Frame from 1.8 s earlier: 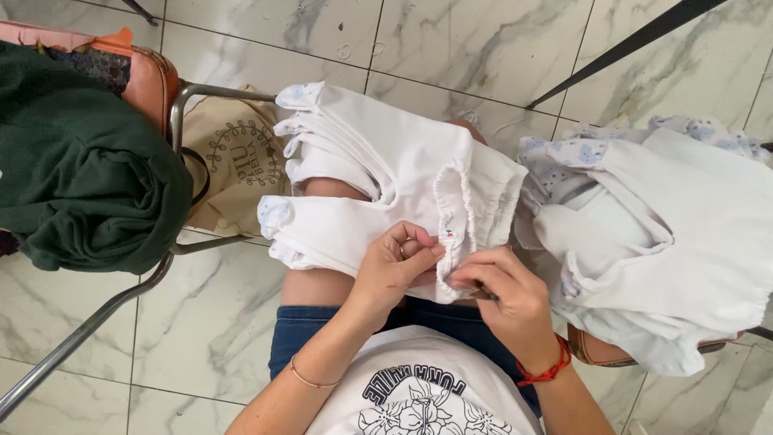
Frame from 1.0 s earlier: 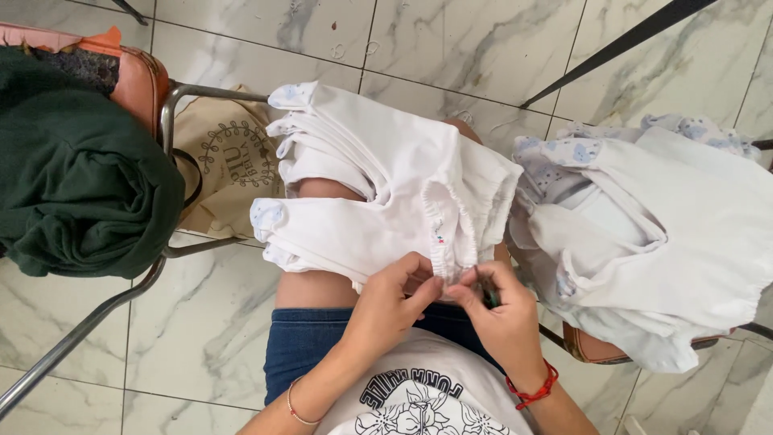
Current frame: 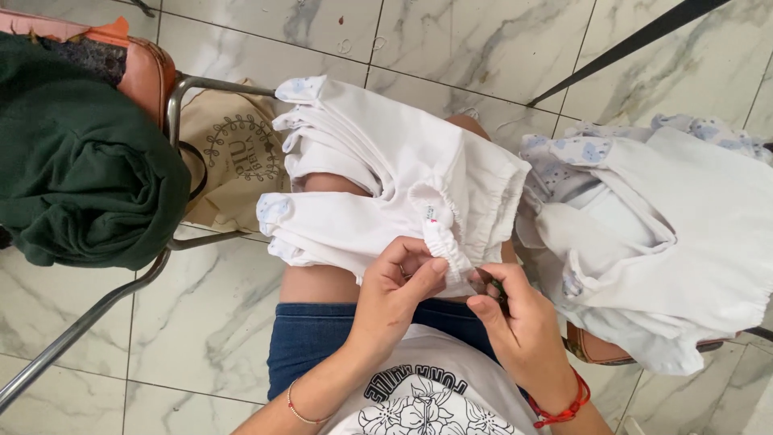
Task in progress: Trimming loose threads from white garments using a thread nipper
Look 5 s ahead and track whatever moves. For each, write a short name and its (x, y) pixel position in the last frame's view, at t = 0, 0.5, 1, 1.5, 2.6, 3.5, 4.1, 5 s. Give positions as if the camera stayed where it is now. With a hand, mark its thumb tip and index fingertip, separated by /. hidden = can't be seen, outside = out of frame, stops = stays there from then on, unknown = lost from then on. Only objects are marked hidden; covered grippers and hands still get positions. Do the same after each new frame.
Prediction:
green thread nipper: (490, 288) (481, 279) (508, 278) (591, 216) (478, 303) (507, 298) (484, 263) (517, 275)
left hand: (441, 262)/(439, 260) (453, 266)/(446, 269) (445, 260)/(441, 261) (425, 246)/(428, 249) (428, 241)/(426, 244) (448, 259)/(433, 227) (452, 259)/(439, 229) (452, 261)/(446, 230)
right hand: (477, 298)/(477, 276) (473, 293)/(489, 285) (492, 288)/(503, 280) (556, 192)/(580, 174) (468, 268)/(460, 264) (502, 318)/(486, 285) (484, 276)/(499, 261) (483, 301)/(499, 259)

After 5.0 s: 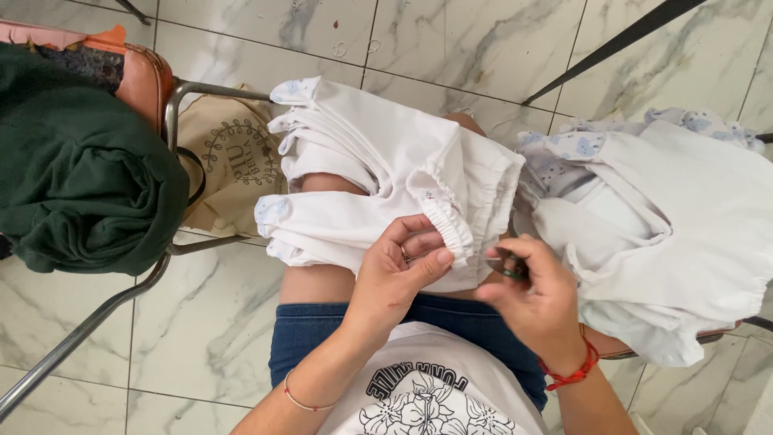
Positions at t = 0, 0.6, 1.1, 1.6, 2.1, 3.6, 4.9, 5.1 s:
white baby pants with blue-patterned feet: (402, 196) (410, 193) (409, 186) (417, 180) (415, 182) (409, 191) (415, 195) (418, 196)
green thread nipper: (512, 267) (692, 177) (492, 244) (522, 245) (512, 269) (525, 292) (536, 248) (526, 236)
left hand: (448, 254)/(441, 224) (446, 258)/(435, 217) (448, 250)/(439, 221) (453, 226)/(468, 227) (465, 238)/(474, 241) (450, 238)/(444, 236) (458, 250)/(458, 254) (453, 253)/(454, 254)
right hand: (480, 294)/(495, 252) (670, 135)/(667, 160) (430, 277)/(473, 236) (502, 247)/(508, 273) (497, 274)/(519, 277) (475, 282)/(520, 306) (527, 258)/(530, 272) (468, 231)/(511, 240)

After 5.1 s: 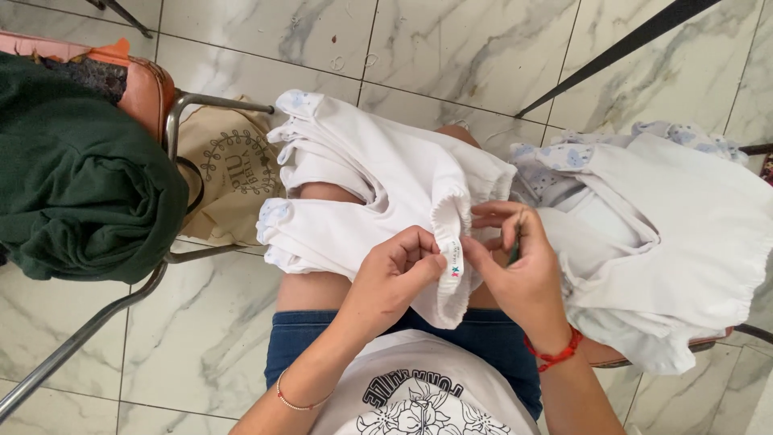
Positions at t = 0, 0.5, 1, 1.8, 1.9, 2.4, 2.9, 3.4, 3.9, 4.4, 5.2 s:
white baby pants with blue-patterned feet: (413, 203) (408, 220) (419, 230) (431, 246) (437, 246) (440, 245) (432, 243) (446, 258) (463, 278) (450, 284) (441, 283)
green thread nipper: (516, 242) (551, 219) (526, 236) (532, 234) (531, 220) (515, 222) (510, 230) (498, 242) (504, 266) (511, 292) (502, 249)
left hand: (447, 258)/(448, 258) (367, 218)/(367, 226) (465, 257)/(399, 250) (421, 228)/(405, 222) (434, 230)/(419, 227) (434, 240)/(426, 209) (414, 226)/(392, 207) (434, 266)/(426, 267) (454, 309)/(458, 296) (406, 252)/(411, 268) (417, 299)/(437, 286)
right hand: (461, 236)/(502, 245) (493, 207)/(542, 234) (466, 226)/(515, 248) (463, 260)/(519, 236) (460, 232)/(517, 227) (449, 255)/(486, 225) (444, 274)/(479, 230) (449, 253)/(458, 238) (488, 243)/(496, 242) (452, 278)/(485, 280) (464, 271)/(465, 243)

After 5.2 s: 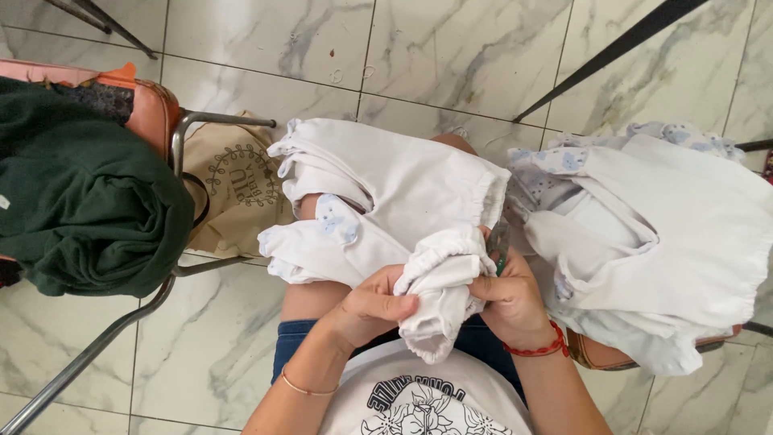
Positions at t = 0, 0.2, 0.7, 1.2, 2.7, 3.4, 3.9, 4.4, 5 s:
white baby pants with blue-patterned feet: (440, 288) (440, 285) (417, 277) (424, 279) (416, 283) (425, 276) (428, 262) (429, 265) (432, 268)
green thread nipper: (499, 254) (496, 251) (475, 249) (499, 264) (466, 261) (470, 242) (533, 237) (506, 251) (487, 247)
left hand: (416, 304)/(436, 291) (419, 305)/(437, 287) (415, 292)/(434, 254) (434, 260)/(444, 250) (415, 306)/(433, 271) (424, 279)/(440, 247) (429, 272)/(429, 231) (449, 283)/(455, 263) (465, 295)/(466, 260)
right hand: (462, 276)/(463, 249) (461, 270)/(456, 246) (463, 246)/(454, 256) (461, 260)/(464, 268) (447, 255)/(445, 268) (464, 256)/(454, 257) (508, 226)/(501, 236) (502, 257)/(499, 266) (491, 247)/(491, 280)

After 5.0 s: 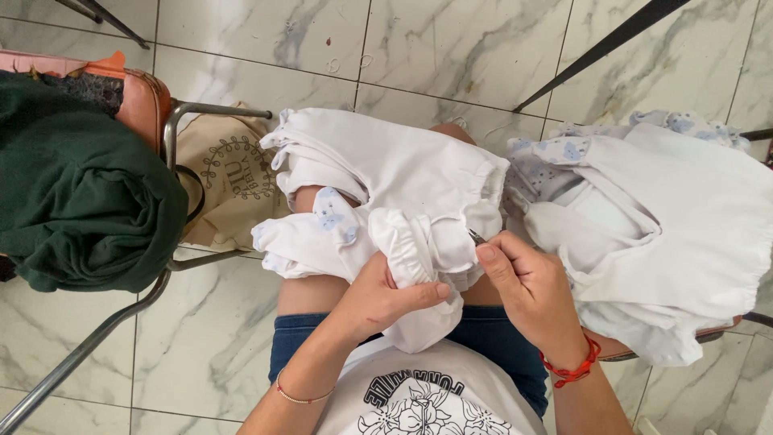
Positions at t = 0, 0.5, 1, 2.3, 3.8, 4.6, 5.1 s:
green thread nipper: (481, 242) (481, 239) (503, 262) (483, 232) (474, 254) (587, 201) (596, 223)
left hand: (459, 292)/(460, 255) (458, 292)/(458, 253) (414, 264)/(424, 229) (452, 263)/(450, 273) (441, 241)/(447, 255) (399, 218)/(401, 218) (358, 223)/(341, 259)
right hand: (485, 242)/(485, 275) (489, 239)/(486, 274) (480, 262)/(498, 262) (466, 236)/(463, 242) (475, 258)/(480, 276) (599, 180)/(561, 208) (535, 204)/(583, 245)

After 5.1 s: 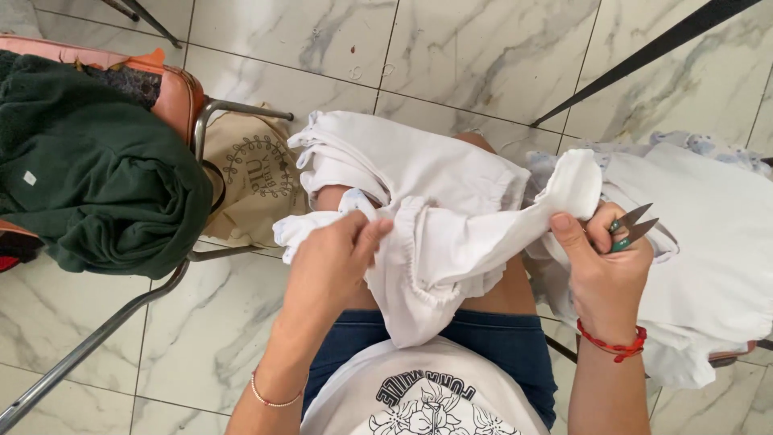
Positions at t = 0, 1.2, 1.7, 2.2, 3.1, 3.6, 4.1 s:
white baby pants with blue-patterned feet: (447, 251) (449, 193) (439, 195) (481, 189) (485, 197) (484, 196) (476, 221)
green thread nipper: (628, 231) (465, 289) stops
left hand: (386, 222)/(366, 257) (398, 220)/(402, 190) (418, 241)/(377, 174) (498, 259)/(475, 206) (431, 187)/(433, 192) (453, 228)/(443, 213) (449, 250)/(445, 222)
right hand: (561, 213)/(608, 256) (442, 258)/(456, 249) (472, 213)/(472, 183) (484, 262)/(486, 248) (571, 199)/(578, 221) (680, 9)/(695, 58) (470, 232)/(482, 196)

